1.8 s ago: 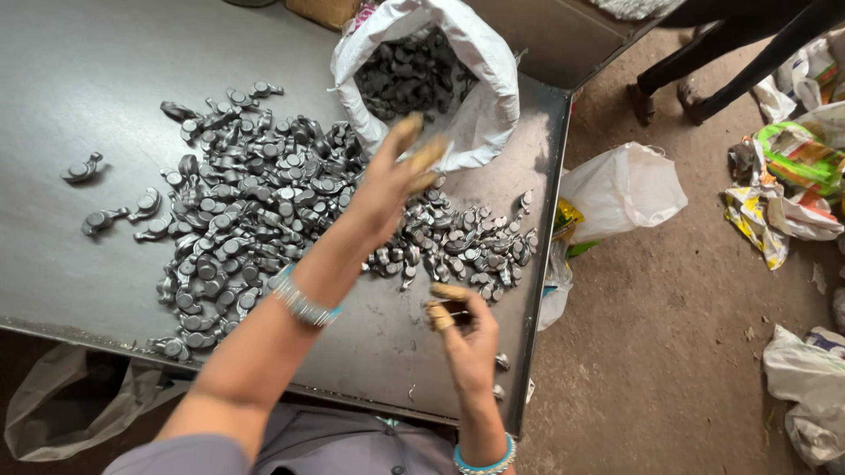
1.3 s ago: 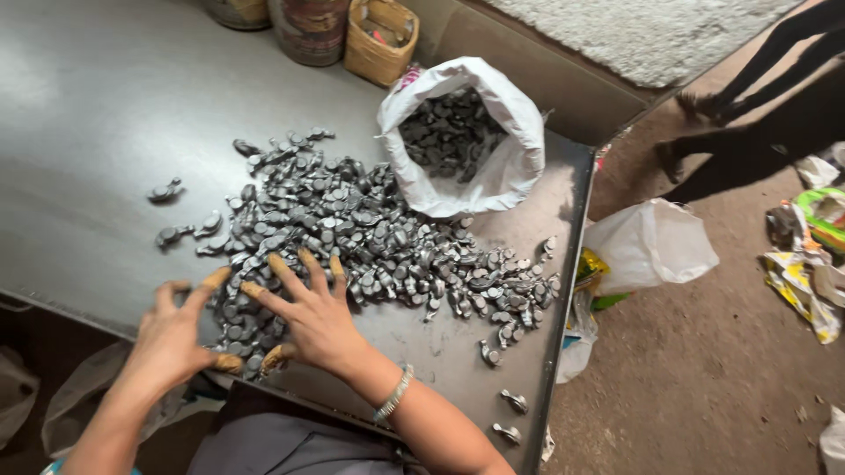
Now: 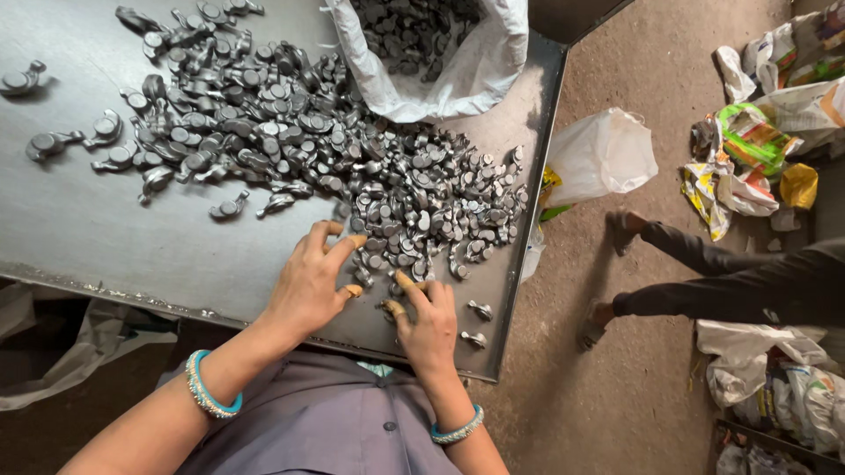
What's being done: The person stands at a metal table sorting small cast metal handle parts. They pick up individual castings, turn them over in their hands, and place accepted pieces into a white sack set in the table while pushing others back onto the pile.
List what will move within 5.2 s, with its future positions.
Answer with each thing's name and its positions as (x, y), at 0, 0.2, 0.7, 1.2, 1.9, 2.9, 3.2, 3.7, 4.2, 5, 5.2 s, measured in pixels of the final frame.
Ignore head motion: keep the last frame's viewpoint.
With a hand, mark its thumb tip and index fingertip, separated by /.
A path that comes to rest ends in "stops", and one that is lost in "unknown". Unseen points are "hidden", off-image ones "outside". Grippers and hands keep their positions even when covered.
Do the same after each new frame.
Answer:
handful of metal castings: hidden hidden hidden (364, 311) (336, 306) (327, 304) (337, 317) (337, 313) (345, 259) (355, 303) (360, 321)
small metal casting: (395, 288) (399, 309) (420, 310) hidden hidden hidden hidden hidden hidden hidden hidden
small metal casting: hidden hidden hidden hidden (384, 304) (384, 307) (416, 312) hidden hidden hidden hidden
small metal casting: hidden hidden hidden hidden hidden hidden hidden hidden (387, 311) (423, 323) (421, 322)
left hand: (372, 284)/(378, 220) (372, 296)/(381, 245) (393, 299)/(396, 272) (381, 258)/(402, 282) (361, 254)/(375, 270) (355, 251)/(373, 266) (371, 263)/(388, 280) (370, 261)/(389, 263) (375, 253)/(378, 218) (398, 297)/(403, 283) (400, 299)/(409, 294)
right hand: (396, 309)/(404, 277) (399, 327)/(407, 294) (422, 318)/(428, 301) (416, 304)/(422, 279) (417, 333)/(410, 307) (390, 319)/(407, 300) (420, 314)/(419, 300) (389, 298)/(388, 270) (390, 322)/(398, 306) (437, 321)/(430, 305) (434, 321)/(429, 303)

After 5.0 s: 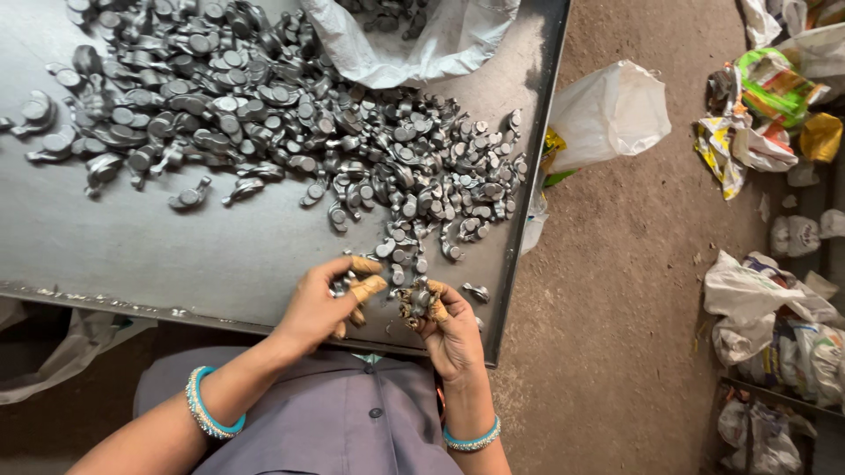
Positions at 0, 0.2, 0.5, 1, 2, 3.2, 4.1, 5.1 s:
handful of metal castings: (343, 285) (349, 303) (342, 298) (350, 320) (322, 299) (320, 287) (319, 291) (373, 129)
small metal casting: (420, 300) (417, 299) (424, 294) (400, 311) hidden hidden hidden hidden
small metal casting: hidden hidden hidden hidden hidden hidden (385, 323) (385, 274)
left hand: (389, 277)/(394, 261) (391, 279)/(401, 272) (386, 274)/(395, 268) (383, 266)/(397, 279) (373, 282)/(385, 269) (353, 235)/(378, 252) (349, 242)/(372, 261) (345, 49)/(392, 72)
right hand: (434, 298)/(426, 280) (431, 297)/(425, 278) (434, 296)/(430, 276) (414, 303)/(412, 283) (435, 293)/(433, 277) (397, 265)/(407, 251) (389, 340)/(399, 309) (391, 294)/(404, 272)

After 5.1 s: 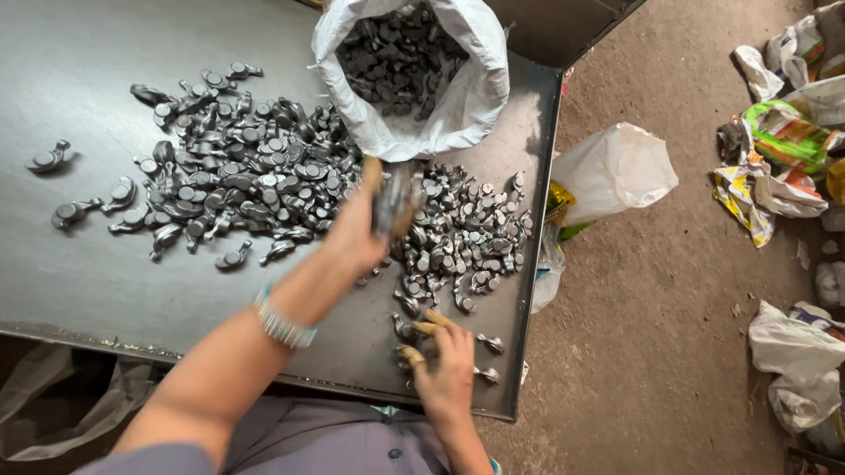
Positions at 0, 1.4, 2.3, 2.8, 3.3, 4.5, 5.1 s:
small metal casting: (405, 330) (419, 343) hidden hidden hidden hidden hidden
small metal casting: hidden hidden (420, 325) (444, 346) hidden hidden hidden
small metal casting: hidden hidden hidden hidden hidden (396, 312) (434, 324)
left hand: (370, 141)/(409, 155) (413, 319)/(414, 323) (382, 293)/(382, 247) (411, 330)/(403, 288) (379, 284)/(396, 318) (389, 301)/(410, 320) (374, 291)/(388, 314)
right hand: (411, 349)/(423, 328) (432, 339)/(422, 339) (421, 334)/(440, 317) (456, 348)/(444, 334) (420, 343)/(417, 313) (433, 334)/(425, 321) (440, 325)/(439, 311)

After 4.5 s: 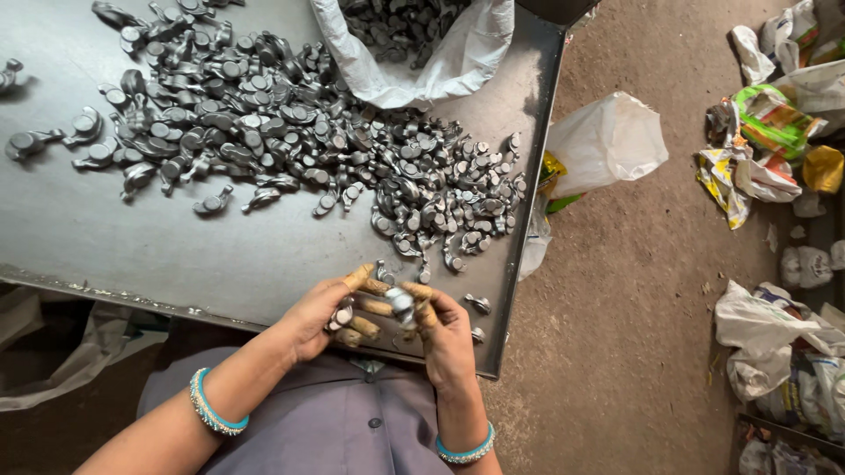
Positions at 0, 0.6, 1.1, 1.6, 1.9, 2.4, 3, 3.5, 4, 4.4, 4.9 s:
handful of metal castings: (342, 317) (330, 308) (355, 326) (354, 324) (356, 323) (367, 319) (357, 257) (360, 298) (332, 297) (356, 307) (370, 207)
small metal casting: (384, 273) (423, 287) (410, 316) hidden hidden hidden hidden hidden hidden hidden hidden
small metal casting: hidden hidden (425, 275) (426, 273) (431, 290) (387, 302) hidden hidden hidden hidden hidden
small metal casting: hidden hidden hidden hidden hidden hidden hidden hidden (413, 276) (407, 296) hidden
left hand: (377, 261)/(398, 281) (362, 250)/(376, 274) (384, 271)/(405, 294) (385, 272)/(398, 305) (386, 269)/(400, 301) (397, 273)/(419, 281) (393, 253)/(378, 221) (385, 245)/(411, 263) (360, 245)/(389, 261) (375, 257)/(406, 265) (357, 134)/(401, 155)
right hand: (420, 297)/(413, 285) (428, 289)/(427, 275) (425, 307)/(419, 296) (419, 279)/(445, 264) (446, 294)/(446, 277) (426, 286)/(427, 280) (441, 286)/(447, 276) (419, 288)/(424, 277) (426, 280)/(430, 267) (432, 298)/(420, 289) (386, 291)/(399, 263)

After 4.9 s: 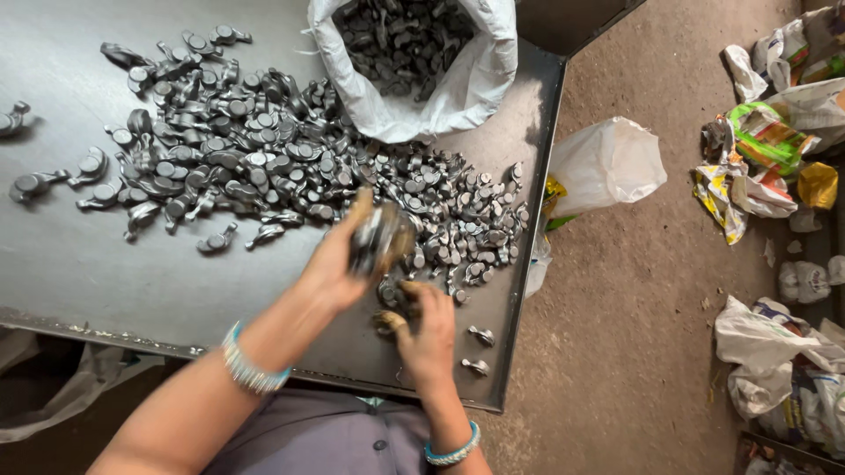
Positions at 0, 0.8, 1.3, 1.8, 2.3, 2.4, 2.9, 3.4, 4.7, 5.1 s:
handful of metal castings: hidden hidden (370, 306) hidden hidden hidden hidden hidden (364, 311) (373, 348)
small metal casting: (389, 292) (401, 313) hidden hidden hidden hidden hidden hidden hidden hidden
left hand: (365, 169)/(407, 188) (407, 299)/(414, 282) (387, 257)/(403, 270) (431, 271)/(436, 208) (371, 326)/(384, 272) (369, 316)/(369, 273) (373, 326)/(381, 286) (420, 328)/(416, 321) (405, 304)/(406, 288) (406, 287)/(424, 313)
right hand: (390, 317)/(403, 290) (418, 313)/(407, 299) (414, 303)/(412, 292) (421, 275)/(433, 251) (422, 348)/(427, 321) (411, 343)/(423, 316) (395, 313)/(407, 295) (437, 335)/(432, 323) (457, 322)/(451, 315) (422, 318)/(431, 301)

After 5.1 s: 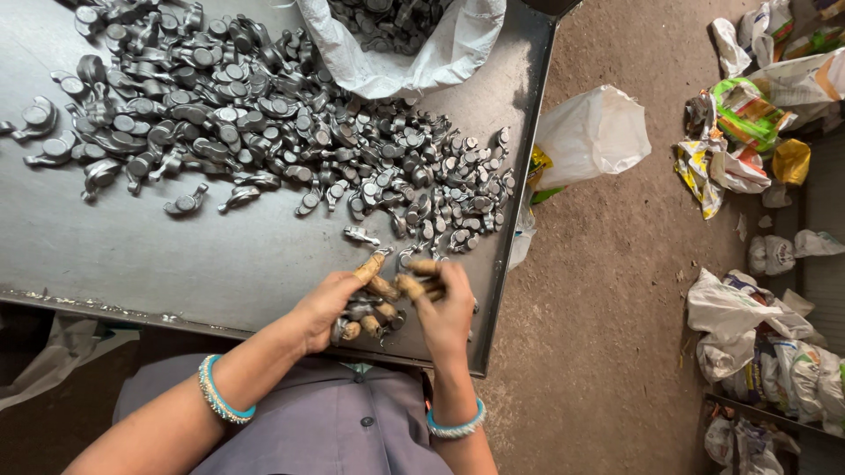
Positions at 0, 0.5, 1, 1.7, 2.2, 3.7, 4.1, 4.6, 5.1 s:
handful of metal castings: (357, 314) (339, 281) (353, 305) (323, 263) (344, 286) (347, 325) (328, 288) (329, 293) (352, 311)
small metal casting: hidden (418, 274) (416, 292) hidden hidden hidden hidden hidden hidden
small metal casting: hidden hidden hidden (397, 266) (428, 294) hidden hidden hidden hidden
small metal casting: (393, 325) (393, 325) (393, 325) (393, 325) (393, 325) hidden (386, 331) (437, 300) (376, 294)
left hand: (390, 253)/(408, 280) (382, 279)/(388, 248) (387, 262)/(399, 273) (363, 262)/(362, 224) (387, 282)/(393, 254) (395, 283)/(410, 296) (352, 233)/(376, 263) (351, 239)/(371, 268) (374, 252)/(395, 282)
right hand: (406, 286)/(416, 270) (418, 281)/(425, 263) (426, 298)/(421, 279) (396, 276)/(409, 261) (438, 297)/(431, 279) (421, 292)/(411, 280) (397, 337)/(394, 310) (448, 303)/(437, 287) (400, 306)/(397, 284)

